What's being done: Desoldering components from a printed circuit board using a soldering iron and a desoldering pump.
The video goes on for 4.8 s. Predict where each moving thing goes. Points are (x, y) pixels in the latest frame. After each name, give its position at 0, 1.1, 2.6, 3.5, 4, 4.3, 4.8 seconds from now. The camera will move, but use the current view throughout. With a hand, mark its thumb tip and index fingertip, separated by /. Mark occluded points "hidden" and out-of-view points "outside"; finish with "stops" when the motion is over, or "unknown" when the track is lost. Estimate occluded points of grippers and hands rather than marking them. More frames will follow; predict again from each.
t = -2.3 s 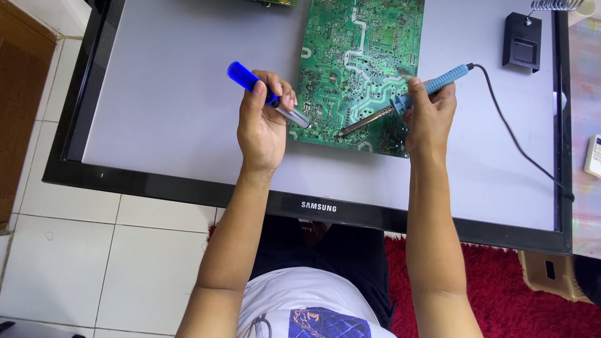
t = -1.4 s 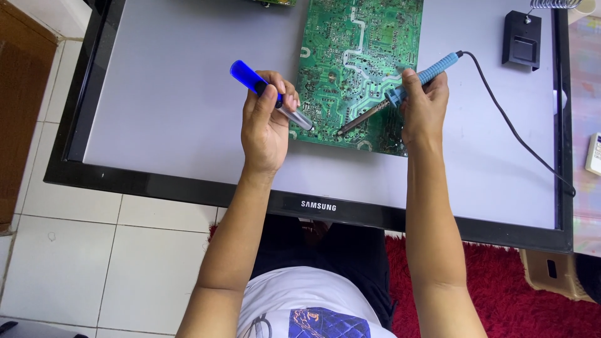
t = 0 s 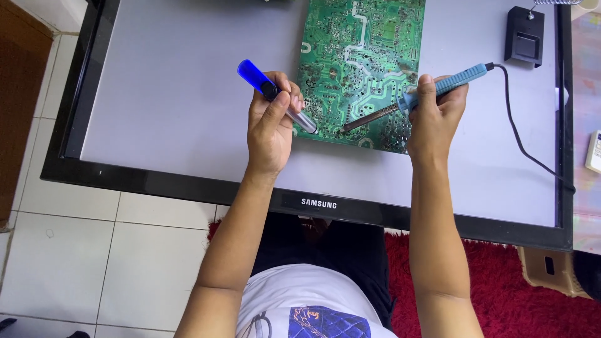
light blue soldering iron: (415, 98) (395, 66) (393, 73) (404, 83) (401, 78) (400, 74) (375, 67)
left hand: (285, 93)/(286, 86) (293, 103)/(284, 90) (299, 111)/(283, 83) (300, 106)/(282, 82) stops
right hand: (428, 76)/(432, 85) (394, 46)/(402, 52) (401, 46)/(410, 65) (408, 63)/(416, 67) (412, 52)/(415, 66) (410, 50)/(418, 66) (366, 59)/(379, 57)

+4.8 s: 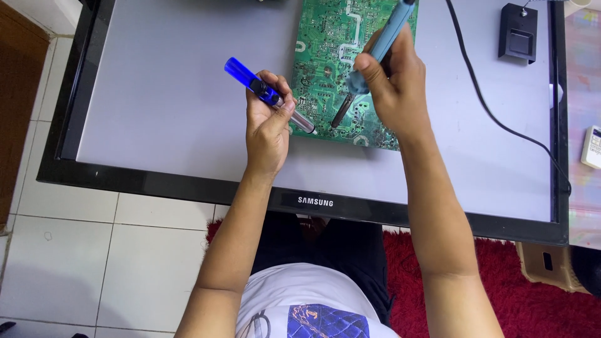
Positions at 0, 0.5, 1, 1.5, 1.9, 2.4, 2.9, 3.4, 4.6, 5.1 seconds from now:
light blue soldering iron: (368, 64) (386, 72) (387, 67) (387, 65) (409, 95) (408, 111) (408, 112) (410, 113) (407, 113) (406, 115)
left hand: (291, 102)/(275, 80) (290, 101)/(273, 79) (288, 102)/(269, 80) (290, 103)/(272, 81) (284, 97)/(262, 81) (285, 96)/(263, 81) (286, 97)/(263, 80) (286, 95)/(265, 79) stops
right hand: (359, 56)/(371, 54) (395, 44)/(401, 60) (397, 41)/(407, 59) (389, 42)/(399, 55) (421, 79)/(425, 82) (427, 98)/(427, 99) (419, 98)/(429, 99) (422, 99)/(431, 99) (419, 104)/(432, 101) (418, 106)/(434, 103)

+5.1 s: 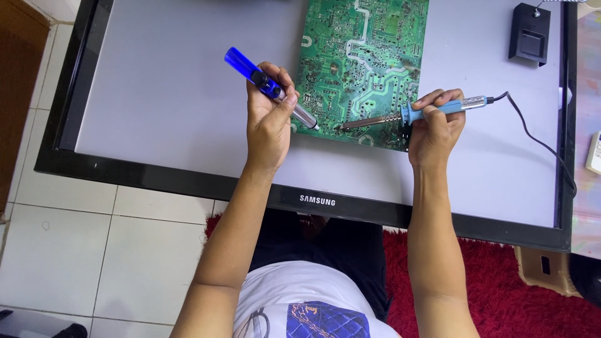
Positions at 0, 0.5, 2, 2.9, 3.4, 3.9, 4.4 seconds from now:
left hand: (295, 91)/(274, 72) (297, 88)/(283, 60) (298, 91)/(288, 71) (304, 89)/(296, 72) (298, 89)/(289, 76) (296, 90)/(284, 76) (290, 89)/(278, 77)

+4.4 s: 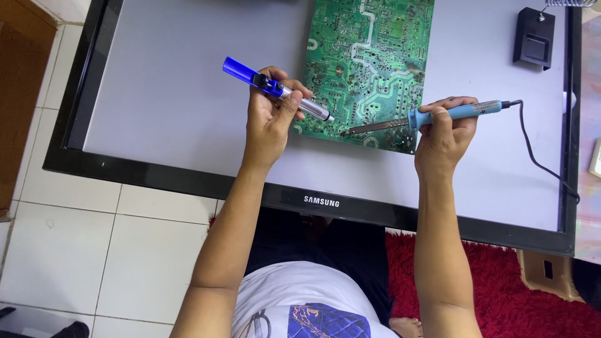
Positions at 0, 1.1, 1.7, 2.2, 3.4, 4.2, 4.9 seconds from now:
light blue soldering iron: (422, 118) (423, 108) (422, 109) (402, 87) (412, 86) (414, 93) (419, 95)
left hand: (296, 91)/(284, 79) (294, 89)/(281, 78) (294, 89)/(281, 78) (295, 90)/(283, 76) (299, 97)/(287, 81) (309, 98)/(296, 83) (305, 98)/(292, 86)
right hand: (436, 104)/(449, 104) (432, 90)/(447, 90) (433, 91)/(448, 91) (394, 77)/(418, 65) (413, 68)/(427, 68) (411, 82)/(431, 74) (431, 78)/(441, 81)

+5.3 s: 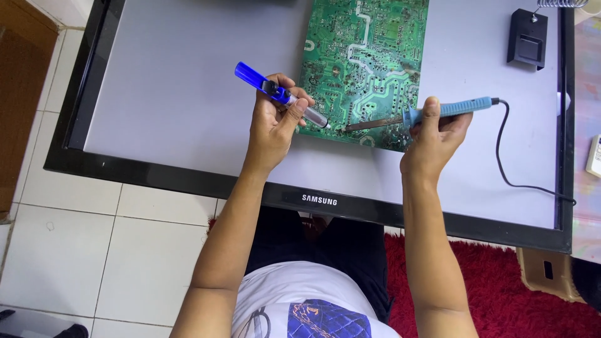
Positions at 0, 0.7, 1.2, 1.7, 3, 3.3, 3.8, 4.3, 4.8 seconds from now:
blue and silver desoldering pump: (283, 96) (286, 97) (286, 95) (291, 95) (294, 96) (293, 98) (304, 99) (307, 88) (251, 84)
light blue soldering iron: (418, 115) (405, 99) (414, 97) (414, 99) (416, 105) (417, 107) (424, 113) (451, 115) (416, 115)
left hand: (303, 99)/(291, 86) (305, 100)/(295, 88) (302, 96)/(294, 87) (295, 91)/(299, 86) (308, 96)/(304, 88) (307, 97)/(303, 90) (318, 97)/(315, 91) (327, 92)/(329, 87) (233, 60)/(259, 97)
right hand: (435, 98)/(444, 107) (402, 90)/(418, 82) (421, 80)/(433, 85) (419, 83)/(432, 83) (427, 88)/(436, 92) (428, 91)/(436, 95) (439, 97)/(448, 99) (472, 102)/(479, 107) (429, 103)/(438, 106)

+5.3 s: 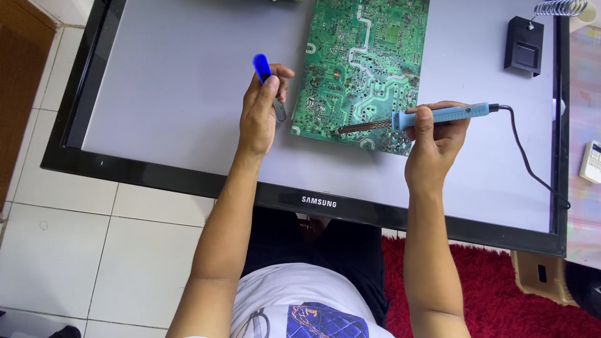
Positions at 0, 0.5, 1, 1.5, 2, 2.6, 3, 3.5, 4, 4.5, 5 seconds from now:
blue and silver desoldering pump: (269, 87) (241, 75) (253, 78) (255, 79) (257, 79) (255, 80) (254, 82) (258, 83) (261, 85) stops
left hand: (272, 78)/(289, 73) (251, 69)/(252, 56) (273, 80)/(261, 61) (274, 80)/(261, 64) (275, 80)/(263, 66) (273, 82)/(261, 69) (271, 83)/(259, 70) (276, 85)/(265, 71) (279, 88)/(267, 75) stops
right hand: (425, 106)/(434, 109) (424, 102)/(432, 109) (424, 103)/(433, 111) (417, 98)/(429, 103) (414, 99)/(429, 100) (419, 105)/(431, 108) (425, 103)/(434, 110) (429, 101)/(436, 112) (424, 89)/(433, 100) (429, 111)/(436, 118) (424, 115)/(435, 119)

